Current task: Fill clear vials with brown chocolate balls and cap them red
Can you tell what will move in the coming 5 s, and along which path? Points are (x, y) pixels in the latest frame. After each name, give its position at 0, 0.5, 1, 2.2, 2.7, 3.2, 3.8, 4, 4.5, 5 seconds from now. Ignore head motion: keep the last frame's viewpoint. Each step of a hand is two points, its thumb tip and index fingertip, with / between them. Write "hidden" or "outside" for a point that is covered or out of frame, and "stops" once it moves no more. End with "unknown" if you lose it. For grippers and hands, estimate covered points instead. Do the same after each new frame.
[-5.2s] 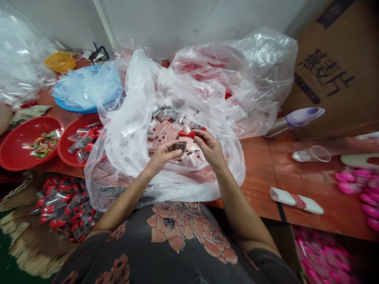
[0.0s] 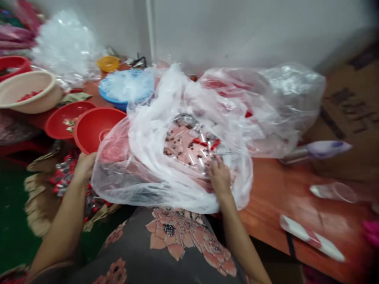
large translucent white plastic bag: (175, 146) (175, 146) (175, 146) (192, 140) (192, 136) (192, 132) (186, 133) (183, 129) stops
red plastic basin: (101, 133) (112, 129) stops
right hand: (207, 165)/(207, 161) (218, 166)/(217, 155) (213, 150)/(211, 147) unknown

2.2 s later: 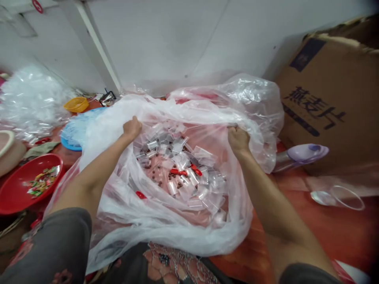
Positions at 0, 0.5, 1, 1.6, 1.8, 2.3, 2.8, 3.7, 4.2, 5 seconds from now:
large translucent white plastic bag: (169, 174) (165, 174) (160, 175) (154, 176) (149, 174) stops

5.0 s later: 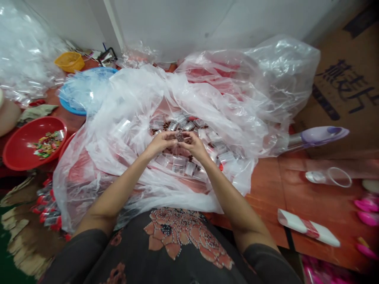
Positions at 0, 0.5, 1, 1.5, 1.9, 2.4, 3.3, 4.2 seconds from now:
clear vial of chocolate balls: (179, 137) (173, 137) (167, 140) (175, 150) (187, 165) (186, 167) (186, 169) (190, 173)
red vial cap: hidden hidden hidden (205, 154) (206, 159) (202, 158) (193, 163) (193, 165)
left hand: (178, 143)/(179, 132) (176, 141)/(177, 133) (171, 145)/(172, 135) (179, 156)/(181, 145) (192, 171)/(194, 165) (192, 174)/(196, 165) (193, 174)/(197, 166) (195, 175)/(189, 151)
right hand: (178, 143)/(180, 134) (198, 137)/(193, 134) (201, 150)/(200, 151) (202, 158)/(201, 156) (206, 162)/(210, 152) (203, 166)/(201, 155) (197, 170)/(190, 161) (185, 180)/(194, 155)

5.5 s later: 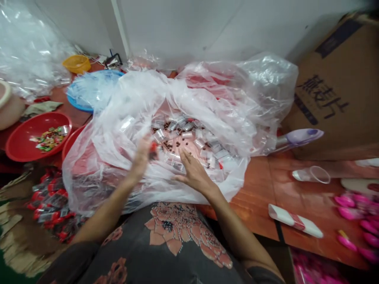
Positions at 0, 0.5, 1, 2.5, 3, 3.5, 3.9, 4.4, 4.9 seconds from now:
clear vial of chocolate balls: hidden hidden hidden (175, 149) (174, 151) (181, 141) (183, 140) (172, 136) (169, 141)
right hand: (175, 174)/(177, 151) (183, 133)/(188, 130) (184, 138)/(187, 135) (182, 150)/(176, 150) (180, 156)/(174, 151) (184, 145)/(187, 141) (185, 146)/(187, 134) (193, 124)/(188, 122) unknown

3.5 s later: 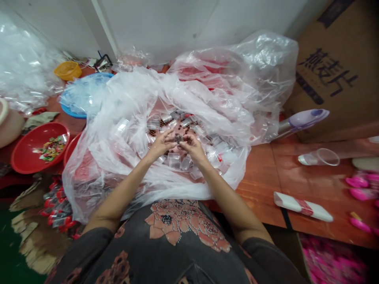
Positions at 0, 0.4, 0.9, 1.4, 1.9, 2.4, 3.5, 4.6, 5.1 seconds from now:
clear vial of chocolate balls: (177, 139) (178, 138) (166, 135) (164, 141) (181, 151) (185, 158) (191, 167) (189, 165) (190, 168)
red vial cap: hidden hidden hidden hidden (191, 143) (190, 154) (196, 160) stops
left hand: (178, 144)/(175, 129) (181, 143)/(181, 136) (170, 139)/(169, 134) (169, 142)/(170, 135) (185, 156)/(188, 148) (190, 164)/(194, 159) (196, 168)/(200, 162) (194, 167)/(196, 152) (192, 160)/(192, 147)
right hand: (179, 142)/(183, 138) (180, 144)/(182, 131) (189, 119)/(183, 118) unknown

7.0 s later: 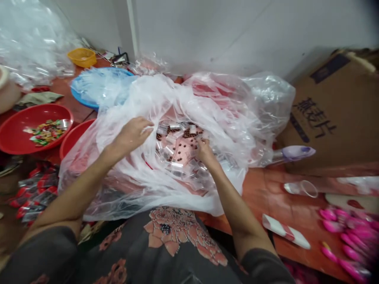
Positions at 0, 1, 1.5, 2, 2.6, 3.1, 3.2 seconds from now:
large translucent white plastic bag: (163, 148) (169, 143) stops
clear vial of chocolate balls: hidden (187, 127) (188, 126) (190, 137) (178, 142) (182, 150) (183, 153)
left hand: (150, 128)/(152, 125) (184, 133)/(188, 134) (185, 131)/(192, 128) (195, 141)/(196, 136) (181, 147)/(182, 139) (185, 156)/(188, 148) (188, 159)/(191, 149)
right hand: (199, 149)/(196, 140) (193, 140)/(192, 141) (190, 138)/(190, 133) (191, 143)/(192, 134) (188, 142)/(185, 142) (191, 144)/(189, 144) (192, 149)/(188, 149)

